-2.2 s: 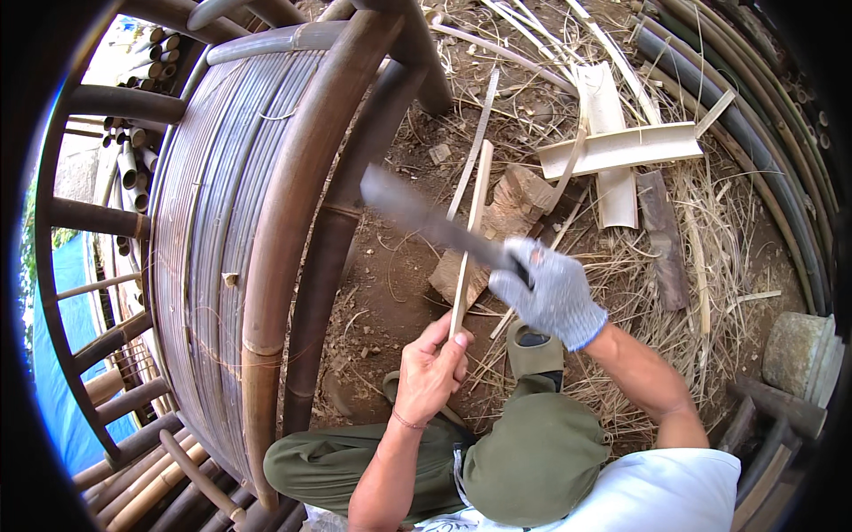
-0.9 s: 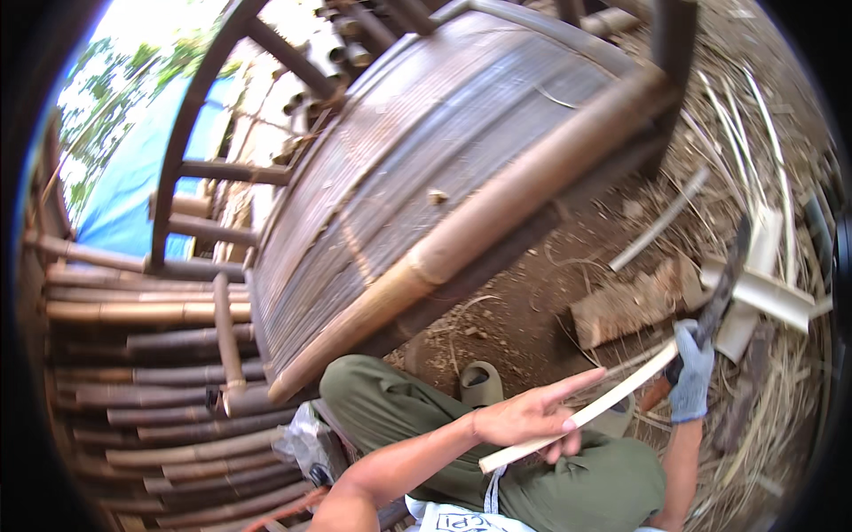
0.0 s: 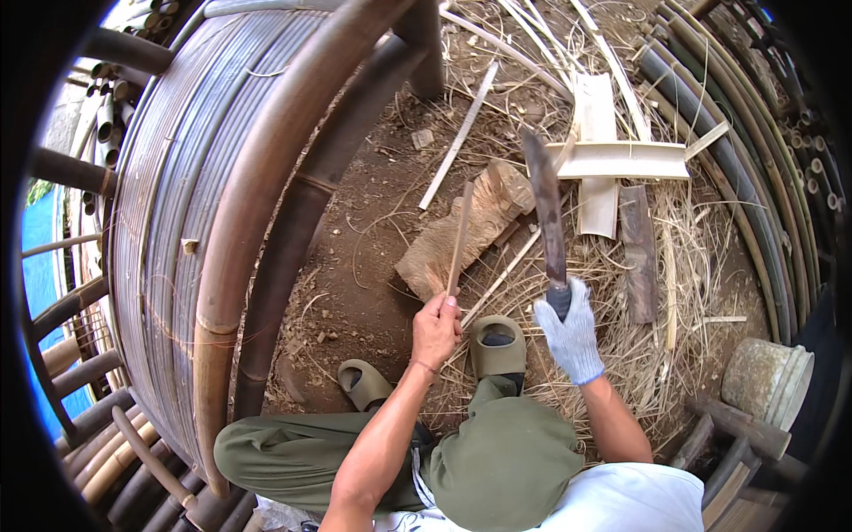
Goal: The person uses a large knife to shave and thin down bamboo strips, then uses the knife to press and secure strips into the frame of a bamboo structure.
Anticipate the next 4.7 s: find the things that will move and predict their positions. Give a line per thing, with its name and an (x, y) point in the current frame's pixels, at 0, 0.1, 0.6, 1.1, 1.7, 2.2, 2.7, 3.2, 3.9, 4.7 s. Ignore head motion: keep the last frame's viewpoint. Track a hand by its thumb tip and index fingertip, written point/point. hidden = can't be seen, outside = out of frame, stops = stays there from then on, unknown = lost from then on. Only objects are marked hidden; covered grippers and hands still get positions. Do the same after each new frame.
large knife with wooden handle: (550, 226) (547, 218) (532, 211) (552, 201) (552, 208) (546, 206) (510, 222) (494, 199) (562, 159) (491, 230)
narrow bamboo strip: (458, 253) (470, 253) (247, 73) (107, 218) (114, 225) (116, 220) (214, 137) (472, 246) (471, 242) (433, 218)
left hand: (450, 295)/(458, 290) (459, 299)/(466, 296) (236, 100)/(244, 74) (110, 197)/(113, 206) (115, 207)/(117, 218) (117, 207)/(118, 216) (203, 223)/(227, 207) (466, 277)/(465, 278) (465, 278)/(463, 280) (444, 237)/(444, 215)
right hand: (537, 303)/(553, 280) (529, 285)/(543, 266) (529, 265)/(538, 256) (548, 250)/(556, 244) (546, 255)/(555, 253) (540, 260)/(550, 255) (509, 270)/(524, 261) (500, 259)/(515, 250) (491, 250)/(512, 226) (499, 258)/(510, 252)

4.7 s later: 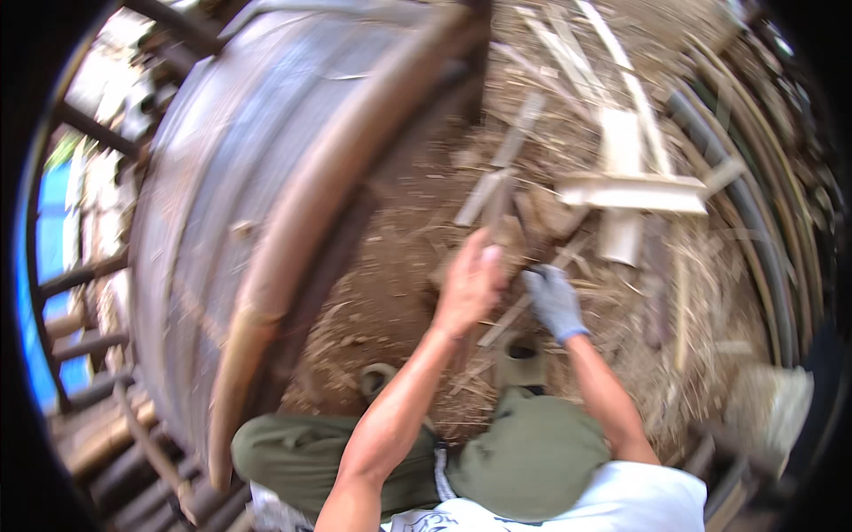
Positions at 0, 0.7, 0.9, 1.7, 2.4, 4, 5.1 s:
large knife with wooden handle: (524, 253) (497, 230) (497, 230) (519, 234) (532, 236) (500, 255) (530, 232)
narrow bamboo strip: (490, 233) (126, 170) (129, 186) (114, 164) (437, 105) (514, 238) (522, 225)
left hand: (501, 251)/(498, 232) (148, 130)/(146, 155) (145, 148)/(146, 167) (123, 144)/(122, 160) (429, 93)/(432, 80) (506, 271)/(481, 265) (516, 241)/(501, 238)
right hand: (533, 279)/(542, 275) (331, 88)/(332, 62) (335, 90)/(334, 68) (320, 96)/(315, 56) (544, 295)/(558, 282) (531, 290)/(538, 290) (555, 283)/(557, 282)

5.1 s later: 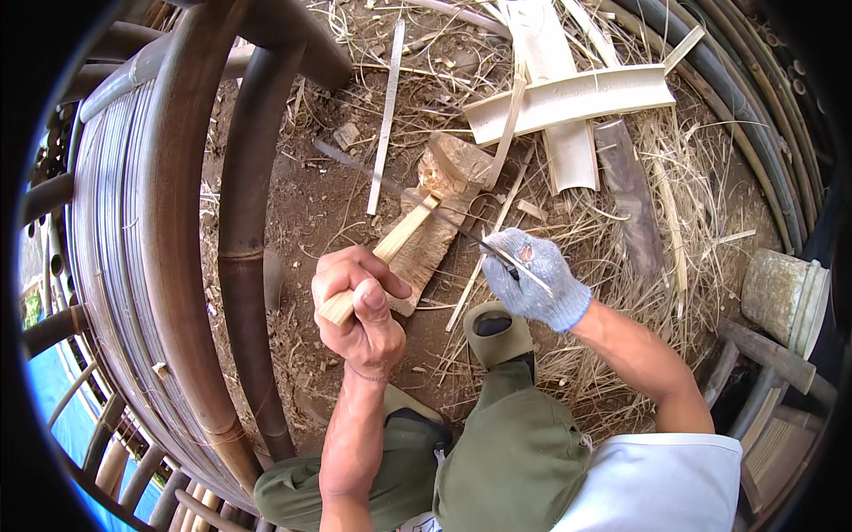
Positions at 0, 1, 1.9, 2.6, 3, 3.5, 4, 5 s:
large knife with wooden handle: (433, 210) (585, 152) (486, 150) (96, 355) (111, 338) (101, 355) (120, 349) (119, 338)
narrow bamboo strip: (382, 253) (95, 422) (89, 371) (85, 382) (89, 387) (90, 385) (91, 387) (74, 382)
left hand: (370, 292)/(368, 275) (79, 331)/(87, 336) (91, 316)/(94, 319) (84, 324)/(88, 321) (87, 330)/(88, 326) (90, 328)/(91, 324) (87, 326)/(87, 322) (70, 334)/(78, 343)
right hand: (486, 262)/(492, 254) (556, 224)/(550, 211) (485, 266)/(499, 188) (110, 354)/(77, 329) (116, 361)/(91, 318) (125, 372)/(96, 339) (137, 368)/(108, 327) (127, 370)/(119, 325)

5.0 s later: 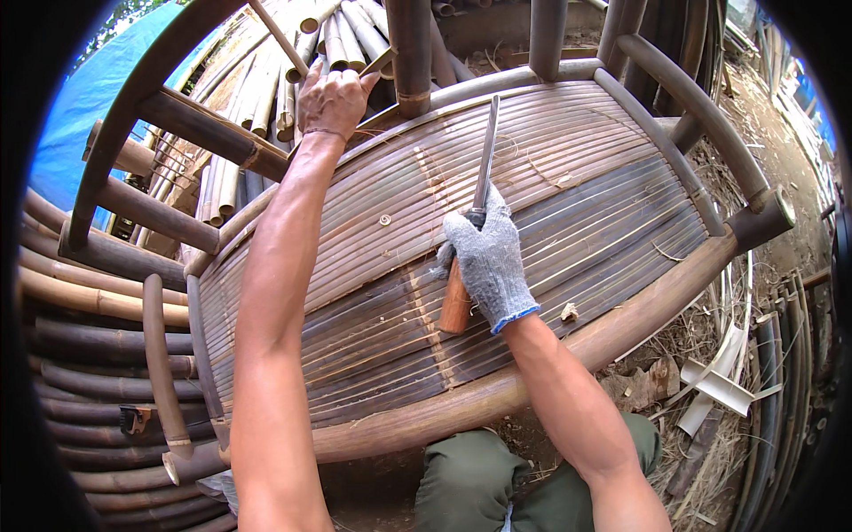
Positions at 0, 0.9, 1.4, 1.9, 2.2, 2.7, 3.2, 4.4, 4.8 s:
large knife with wooden handle: (481, 197) (486, 149) (389, 87) (397, 107) (374, 68) (395, 112) (337, 155) (392, 133) (596, 167)
narrow bamboo strip: (349, 86) (333, 96) (342, 122) (344, 127) (343, 135) stops
left hand: (377, 73)/(351, 85) (372, 77)/(341, 70) (343, 169)/(316, 132) (341, 170)/(318, 132) (286, 204)/(263, 187) (304, 190)/(289, 163) (293, 198)/(283, 166) (325, 167)/(322, 130) (395, 147)/(412, 128)
right hand: (452, 218)/(475, 186) (458, 239)/(502, 149) (420, 123)/(421, 106) (427, 144)/(419, 119) (406, 131)/(400, 74) (438, 146)/(422, 121) (370, 181)/(360, 162) (431, 171)/(433, 151) (610, 221)/(610, 171)

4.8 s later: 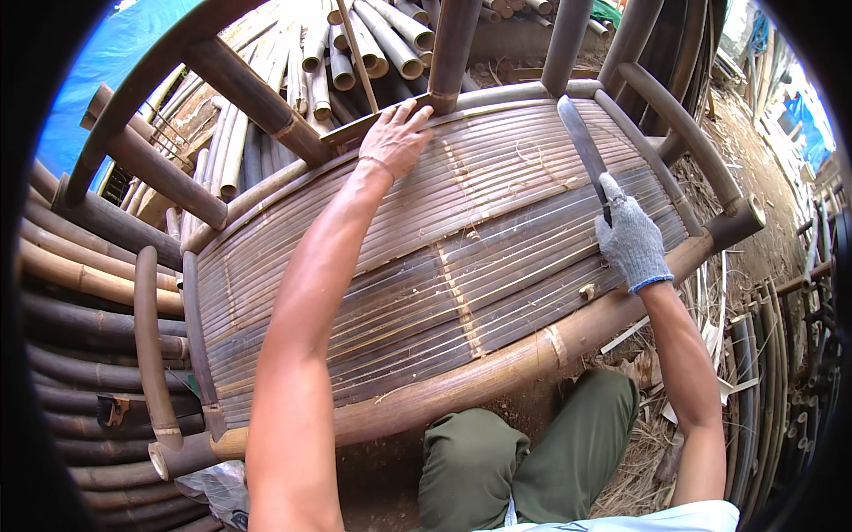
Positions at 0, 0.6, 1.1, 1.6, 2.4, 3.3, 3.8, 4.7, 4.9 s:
large knife with wooden handle: (595, 170) (558, 149) (558, 149) (558, 149) (558, 149) (558, 149) (558, 149) (558, 149) (640, 209)
thin copper wire: hidden hidden (366, 71) (361, 85) (378, 120) (394, 89) (368, 138) hidden hidden
left hand: (414, 140)/(430, 125) (383, 118)/(378, 116) (353, 69)/(359, 55) (351, 121)/(354, 119) (317, 61)/(358, 69) (370, 118)/(375, 108) (379, 115)/(378, 109) (498, 151)/(496, 116) (617, 255)/(624, 236)
right hand: (603, 217)/(605, 175) (557, 157)/(544, 172) (374, 66)/(377, 63) (385, 114)/(375, 101) (535, 256)/(559, 205) (465, 39)/(449, 57) (360, 191)/(363, 193) (652, 211)/(694, 180) (616, 229)/(621, 207)

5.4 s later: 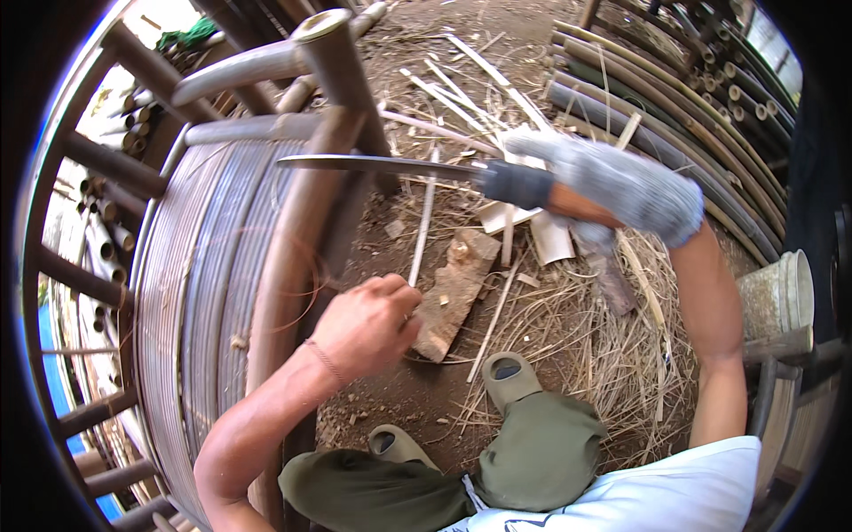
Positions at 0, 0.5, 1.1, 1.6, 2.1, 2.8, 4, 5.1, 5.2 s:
large knife with wooden handle: (446, 170) (677, 244) (640, 195) (565, 178) (490, 232) (465, 245) (484, 237) (465, 244) (466, 246)
curved split bamboo section: (513, 213) (555, 184) (597, 241) (433, 182) (448, 246) (451, 255) (467, 248) (522, 198) (522, 198)
left hand: (417, 320)/(413, 305) (496, 217)/(497, 203) (566, 289)/(540, 234) (433, 194)/(415, 156) (445, 261)/(438, 243) (448, 273)/(451, 254) (536, 162)/(511, 132) (447, 258)/(447, 240) (448, 259)/(448, 241)
right hand: (572, 174)/(515, 158) (653, 287)/(653, 278) (616, 242)/(612, 225) (530, 235)/(550, 188) (507, 299)/(505, 271) (495, 311)/(493, 279) (489, 274)/(491, 263) (489, 303)/(494, 276) (488, 303)/(494, 276)

